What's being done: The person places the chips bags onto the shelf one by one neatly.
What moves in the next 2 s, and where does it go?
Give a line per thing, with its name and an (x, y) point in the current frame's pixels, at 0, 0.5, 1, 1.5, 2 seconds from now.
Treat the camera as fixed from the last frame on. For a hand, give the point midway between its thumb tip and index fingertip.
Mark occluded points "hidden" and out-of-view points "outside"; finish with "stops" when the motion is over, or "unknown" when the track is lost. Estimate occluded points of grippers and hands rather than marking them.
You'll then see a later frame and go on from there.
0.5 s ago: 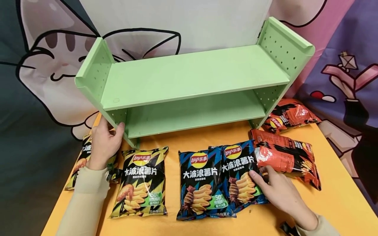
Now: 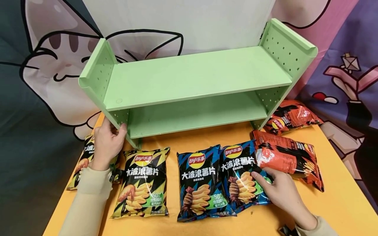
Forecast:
blue Lay's chips bag: (242, 176) (242, 174) (256, 162) (275, 144) (282, 104)
right hand: (255, 173) (260, 176) (276, 165) (304, 145) (316, 106)

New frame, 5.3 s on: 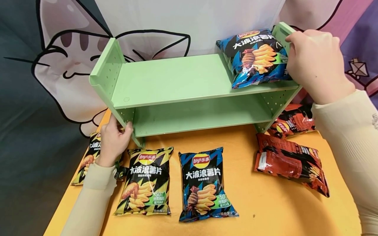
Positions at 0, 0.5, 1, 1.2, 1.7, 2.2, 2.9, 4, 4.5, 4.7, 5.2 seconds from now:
red Lay's chips bag: (291, 162) (291, 162) (291, 162) (291, 162) (285, 158) (287, 159) (289, 159) (268, 156) (275, 153) (278, 153) (274, 156)
right hand: (295, 38) (299, 49) (297, 91) (287, 117) (273, 153) (269, 164) (275, 160) (274, 156) (287, 149) (289, 149) (289, 154)

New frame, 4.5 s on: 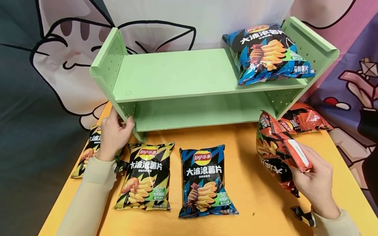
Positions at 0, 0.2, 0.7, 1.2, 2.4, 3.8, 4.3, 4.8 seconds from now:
red Lay's chips bag: (280, 153) (283, 153) (277, 156) (278, 163) (277, 159) (270, 163) (267, 164) hidden
right hand: (292, 150) (294, 149) (293, 154) (298, 161) (286, 136) (288, 163) (285, 167) unknown

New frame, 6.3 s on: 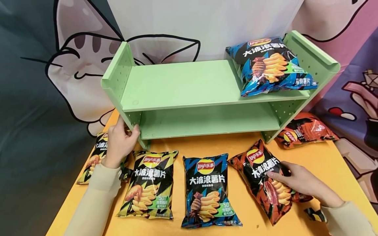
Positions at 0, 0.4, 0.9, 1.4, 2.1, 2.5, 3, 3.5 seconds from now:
red Lay's chips bag: (269, 178) (266, 179) (270, 181) (278, 174) (254, 160) (227, 133) (206, 84) (207, 67)
right hand: (274, 170) (276, 175) (282, 172) (293, 165) (282, 152) (248, 119) (233, 66) (225, 50)

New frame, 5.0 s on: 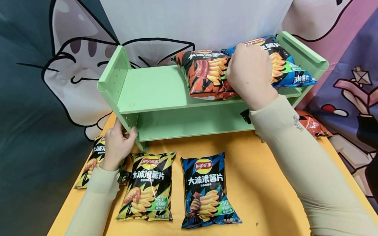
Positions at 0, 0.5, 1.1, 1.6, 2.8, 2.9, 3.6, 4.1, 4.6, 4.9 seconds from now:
yellow Lay's chips bag: (148, 187) (148, 187) (148, 187) (148, 187) (148, 187) (148, 187) (148, 187) (151, 187) (153, 186) (155, 186)
left hand: (130, 122) (130, 122) (130, 122) (130, 122) (130, 122) (130, 122) (139, 151) (137, 176) (145, 177) (147, 175)
right hand: (237, 61) (248, 63) (282, 93) (292, 110) (275, 123) stops

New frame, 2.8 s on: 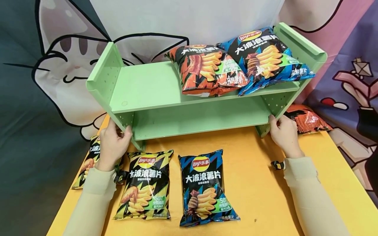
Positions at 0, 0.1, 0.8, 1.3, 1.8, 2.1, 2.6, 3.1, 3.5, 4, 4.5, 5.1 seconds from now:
yellow Lay's chips bag: (145, 186) (145, 186) (145, 186) (148, 186) (151, 185) (153, 185) (153, 186) (152, 186) (152, 185) (147, 182) (135, 170) (124, 140)
left hand: (124, 122) (125, 122) (135, 150) (134, 175) (141, 176) (144, 175) (144, 174) (143, 175) (143, 173) (137, 174) (122, 165) (104, 133)

